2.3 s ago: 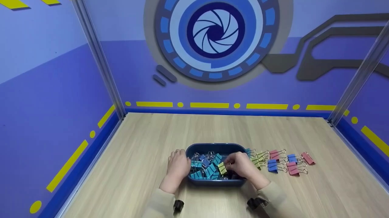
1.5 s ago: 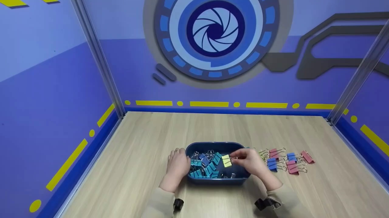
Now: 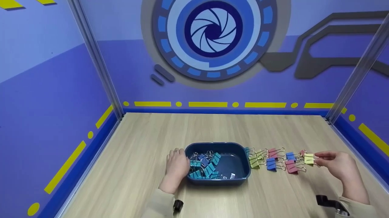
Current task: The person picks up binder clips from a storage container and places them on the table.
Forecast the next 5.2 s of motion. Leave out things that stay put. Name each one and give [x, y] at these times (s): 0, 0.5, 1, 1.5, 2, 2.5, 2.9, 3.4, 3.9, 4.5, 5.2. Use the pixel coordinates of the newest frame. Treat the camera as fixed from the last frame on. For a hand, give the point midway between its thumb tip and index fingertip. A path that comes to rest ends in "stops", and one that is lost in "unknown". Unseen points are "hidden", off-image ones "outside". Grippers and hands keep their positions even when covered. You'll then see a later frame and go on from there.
yellow binder clip: [309, 159] [317, 168] [311, 167] [306, 167] stops
right hand: [316, 159] [323, 168] unknown

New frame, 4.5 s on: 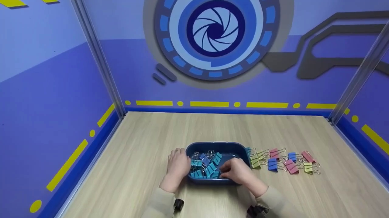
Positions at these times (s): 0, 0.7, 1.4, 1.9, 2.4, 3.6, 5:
teal binder clip: [215, 174] [217, 174] [218, 167] [225, 163] [242, 159] [259, 175] [259, 172]
right hand: [221, 175] [221, 174] [224, 167] [231, 164] [249, 160] [265, 175] [242, 159]

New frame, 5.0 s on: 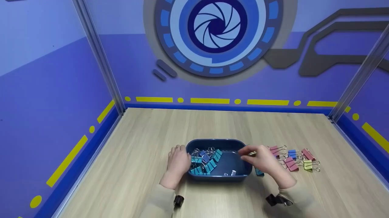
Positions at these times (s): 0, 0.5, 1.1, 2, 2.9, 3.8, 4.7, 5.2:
teal binder clip: [208, 168] [208, 168] [208, 170] [207, 172] [207, 164] [223, 156] [257, 156] [275, 163]
right hand: [242, 156] [217, 164] [206, 170] [212, 171] [213, 164] [229, 157] [264, 158] [281, 165]

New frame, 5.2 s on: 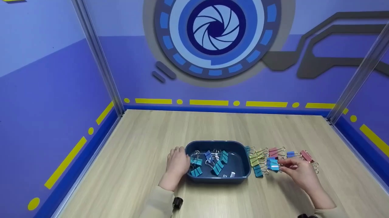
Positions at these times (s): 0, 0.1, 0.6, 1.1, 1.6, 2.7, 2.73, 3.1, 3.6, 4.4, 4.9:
teal binder clip: [274, 165] [276, 168] [276, 178] [275, 173] stops
right hand: [280, 167] [282, 170] [283, 178] [281, 174] [276, 166] [219, 157] [218, 158] [212, 163] [219, 164] [217, 172] [217, 169]

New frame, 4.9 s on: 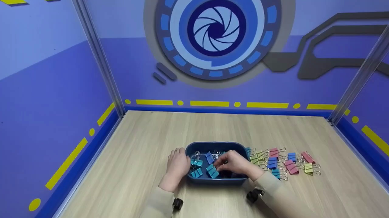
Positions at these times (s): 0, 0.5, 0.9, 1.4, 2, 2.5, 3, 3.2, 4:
teal binder clip: [213, 171] [214, 165] [217, 160] [229, 157] [261, 159] [285, 168] [300, 182] [299, 184] [298, 180]
right hand: [217, 170] [219, 164] [223, 160] [237, 157] [268, 160] [291, 168] [306, 181] [304, 182] [303, 176]

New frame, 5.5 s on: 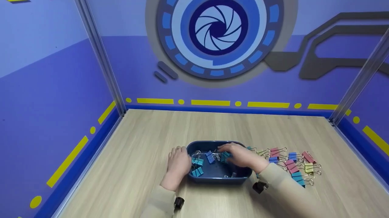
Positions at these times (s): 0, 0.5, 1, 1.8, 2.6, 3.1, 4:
teal binder clip: [226, 157] [229, 168] [224, 166] [222, 163] [224, 156] [234, 153] [273, 159]
right hand: [225, 157] [228, 163] [227, 162] [227, 163] [230, 157] [240, 154] [280, 160]

